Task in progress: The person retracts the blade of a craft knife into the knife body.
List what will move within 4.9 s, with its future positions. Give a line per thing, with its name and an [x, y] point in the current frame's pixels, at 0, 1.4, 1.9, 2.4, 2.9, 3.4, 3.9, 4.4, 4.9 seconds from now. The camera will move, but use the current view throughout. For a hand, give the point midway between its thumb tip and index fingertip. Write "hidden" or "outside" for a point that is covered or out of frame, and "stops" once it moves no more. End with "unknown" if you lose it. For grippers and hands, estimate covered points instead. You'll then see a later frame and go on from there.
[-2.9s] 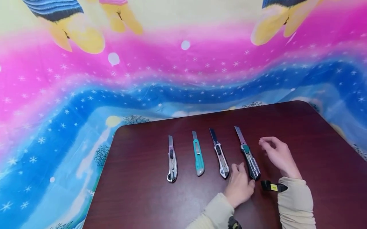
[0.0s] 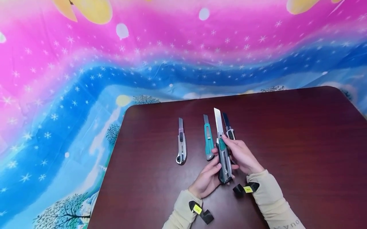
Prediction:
large green and black craft knife: [222, 153] [221, 153] [221, 154] [220, 153] [221, 149] [220, 148] [219, 149] [222, 145] [218, 144]
left hand: [226, 159] [224, 156] [223, 155] [222, 155] [225, 158] [223, 157] [222, 156] [222, 155] [220, 153]

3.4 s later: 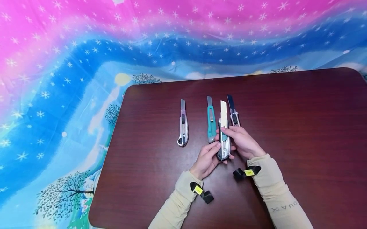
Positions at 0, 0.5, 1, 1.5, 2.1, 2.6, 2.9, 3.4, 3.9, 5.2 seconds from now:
large green and black craft knife: [225, 134] [223, 135] [226, 131] [221, 130] [219, 130] [217, 130] [216, 129] [216, 128] [219, 128] [284, 123]
left hand: [227, 143] [226, 142] [226, 141] [224, 139] [223, 139] [221, 138] [221, 138] [220, 137] [222, 138] [239, 133]
right hand: [221, 131] [220, 132] [223, 128] [219, 131] [217, 132] [216, 134] [215, 134] [215, 134] [222, 134] [278, 125]

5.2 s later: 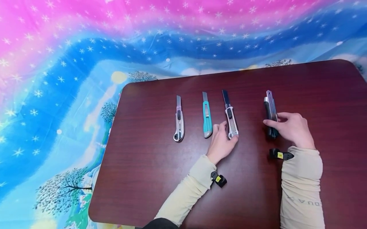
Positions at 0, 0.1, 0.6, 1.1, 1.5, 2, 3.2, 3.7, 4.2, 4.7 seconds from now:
silver craft knife with black blade and grip: [231, 118] [231, 118] [231, 118] [233, 116] [233, 117] [234, 117] [233, 116] [232, 118] [234, 122] [235, 124]
right hand: [271, 118] [273, 120] [270, 125] [272, 123] [273, 119] [276, 115] [258, 110] [243, 110] [235, 112] [233, 114]

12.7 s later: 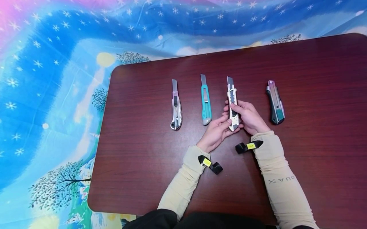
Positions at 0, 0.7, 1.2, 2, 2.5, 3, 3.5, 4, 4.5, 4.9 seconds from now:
right hand: [230, 104] [230, 105] [229, 105] [229, 106] [229, 106] [229, 107] [229, 108] [230, 109] [233, 112] [238, 116]

